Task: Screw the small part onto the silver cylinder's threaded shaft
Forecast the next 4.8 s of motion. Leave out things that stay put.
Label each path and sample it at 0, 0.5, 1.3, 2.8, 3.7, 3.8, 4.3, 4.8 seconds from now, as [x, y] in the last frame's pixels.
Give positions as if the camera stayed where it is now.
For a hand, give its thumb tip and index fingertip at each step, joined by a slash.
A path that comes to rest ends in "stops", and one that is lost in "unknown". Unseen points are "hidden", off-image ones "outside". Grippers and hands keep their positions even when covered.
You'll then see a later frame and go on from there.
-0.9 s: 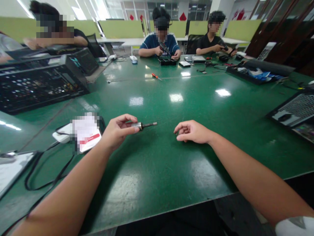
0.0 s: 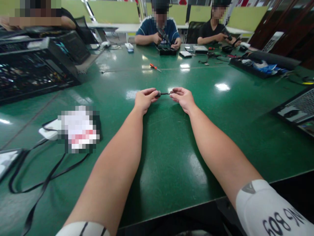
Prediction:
silver cylinder with dark shaft: [158, 94] [161, 95] [160, 97] [163, 149] [163, 152] stops
small dark coil spring: [172, 93] [170, 95] [167, 95] [173, 148] [174, 150] [173, 150] [174, 153] [175, 151]
left hand: [159, 93]/[156, 90] [162, 95]/[159, 91] [163, 100]/[159, 94] [163, 161]/[156, 149] [165, 161]/[166, 146] [166, 166]/[166, 149] [164, 163]/[163, 153] [162, 162]/[162, 152]
right hand: [170, 95]/[173, 91] [169, 93]/[173, 93] [173, 90]/[175, 91] [172, 157]/[173, 150] [171, 154]/[170, 152] [171, 154]/[171, 152] [173, 158]/[173, 155] [176, 157]/[176, 154]

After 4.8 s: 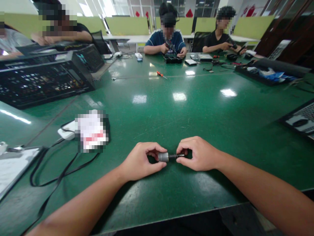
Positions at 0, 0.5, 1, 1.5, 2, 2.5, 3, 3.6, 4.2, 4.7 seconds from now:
silver cylinder with dark shaft: [165, 157] [162, 157] [155, 155] [150, 101] [161, 96] [163, 99] [165, 107] [169, 157] stops
small dark coil spring: [179, 155] [182, 156] [190, 151] [188, 98] [177, 93] [173, 96] [171, 107] [177, 157] stops
left hand: [166, 165]/[166, 156] [162, 164]/[162, 156] [156, 164]/[155, 154] [153, 100]/[152, 101] [161, 96]/[161, 95] [165, 100]/[166, 97] [168, 111]/[166, 106] [170, 166]/[167, 156] [170, 170]/[169, 158] [170, 170]/[170, 158]
right hand: [179, 161]/[179, 158] [181, 161]/[182, 159] [188, 157]/[190, 155] [187, 99]/[189, 98] [178, 93]/[179, 92] [174, 96]/[175, 93] [177, 94]/[178, 96] [183, 157]/[176, 150] [178, 166]/[175, 158] [178, 163]/[177, 159]

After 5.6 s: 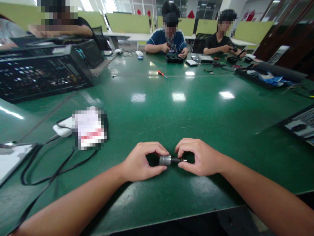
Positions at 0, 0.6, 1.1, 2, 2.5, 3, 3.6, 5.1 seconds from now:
silver cylinder with dark shaft: [167, 160] [166, 159] [165, 158] [149, 93] [163, 97] [165, 99] [169, 99] [166, 162]
small dark coil spring: [178, 160] [179, 159] [184, 158] [187, 98] [175, 96] [173, 98] [174, 100] [176, 162]
left hand: [167, 168]/[168, 159] [165, 167]/[167, 158] [164, 165]/[166, 157] [152, 95]/[149, 91] [165, 99]/[163, 95] [167, 102]/[166, 97] [171, 104]/[169, 97] [167, 171]/[163, 161]
right hand: [181, 166]/[182, 163] [183, 165]/[183, 161] [185, 163]/[185, 161] [186, 97]/[188, 95] [175, 97]/[178, 95] [172, 96]/[173, 95] [172, 95]/[175, 92] [178, 167]/[176, 163]

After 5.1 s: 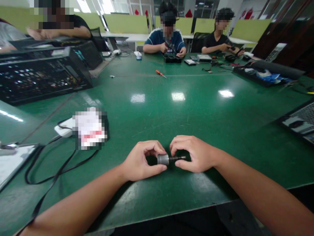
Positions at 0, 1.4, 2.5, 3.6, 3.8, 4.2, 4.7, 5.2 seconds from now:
silver cylinder with dark shaft: [165, 159] [166, 158] [162, 155] [149, 100] [153, 93] [157, 96] [159, 97] [162, 100]
small dark coil spring: [175, 159] [175, 157] [181, 153] [186, 103] [184, 93] [171, 93] [168, 97] [168, 99]
left hand: [166, 168]/[163, 159] [166, 164]/[164, 157] [163, 162]/[160, 155] [152, 102]/[147, 99] [154, 96]/[150, 91] [158, 99]/[156, 93] [160, 100]/[158, 94] [165, 104]/[161, 98]
right hand: [177, 164]/[175, 160] [176, 163]/[176, 161] [181, 157]/[180, 156] [186, 104]/[187, 103] [184, 95]/[186, 92] [170, 95]/[171, 93] [167, 97]/[168, 96] [170, 90]/[170, 100]

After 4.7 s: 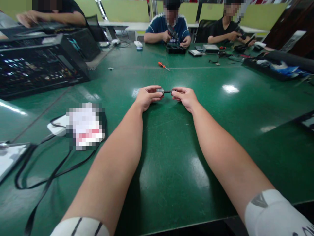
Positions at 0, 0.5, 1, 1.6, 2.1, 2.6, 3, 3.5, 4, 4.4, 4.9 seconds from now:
silver cylinder with dark shaft: [161, 92] [165, 95] [160, 153] [171, 166] [170, 169] [168, 167] [168, 168] [165, 167] [164, 166] [162, 167] [157, 164]
small dark coil spring: [172, 92] [172, 94] [170, 152] [182, 162] [182, 168] [181, 166] [183, 165] [186, 165] [191, 164] [193, 165] [194, 164]
left hand: [162, 96]/[161, 88] [168, 99]/[164, 93] [165, 161]/[159, 150] [174, 178]/[170, 167] [172, 180]/[169, 169] [169, 178]/[166, 168] [169, 178]/[166, 168] [167, 177]/[165, 167] [166, 177]/[163, 166] [163, 177]/[161, 167] [161, 176]/[157, 164]
right hand: [170, 92]/[172, 90] [174, 84]/[174, 95] [180, 156]/[181, 129] [181, 175]/[183, 165] [180, 174]/[183, 170] [183, 172]/[186, 168] [184, 172]/[187, 169] [187, 171]/[190, 169] [190, 169]/[193, 169] [192, 171]/[195, 170] [192, 171]/[195, 172]

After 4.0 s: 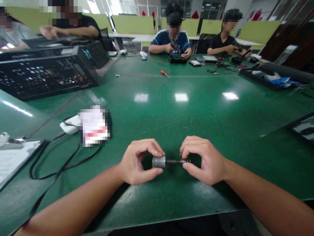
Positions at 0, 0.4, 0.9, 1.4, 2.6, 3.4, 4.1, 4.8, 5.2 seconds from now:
silver cylinder with dark shaft: [162, 161] [160, 161] [156, 158] [157, 102] [170, 101] [169, 158] [169, 157] stops
small dark coil spring: [186, 161] [188, 161] [188, 161] [189, 101] [174, 101] [179, 158] [179, 155] stops
left hand: [163, 171]/[162, 161] [161, 171]/[160, 161] [160, 169]/[156, 158] [160, 102]/[156, 99] [172, 106]/[168, 99] [171, 168]/[166, 157] [169, 163]/[167, 157] stops
right hand: [185, 166]/[188, 165] [187, 167]/[190, 166] [187, 167]/[190, 167] [187, 104]/[189, 101] [172, 97]/[173, 101] [183, 143]/[179, 142] [177, 159]/[176, 156] [179, 159]/[179, 157] [180, 159]/[181, 156]

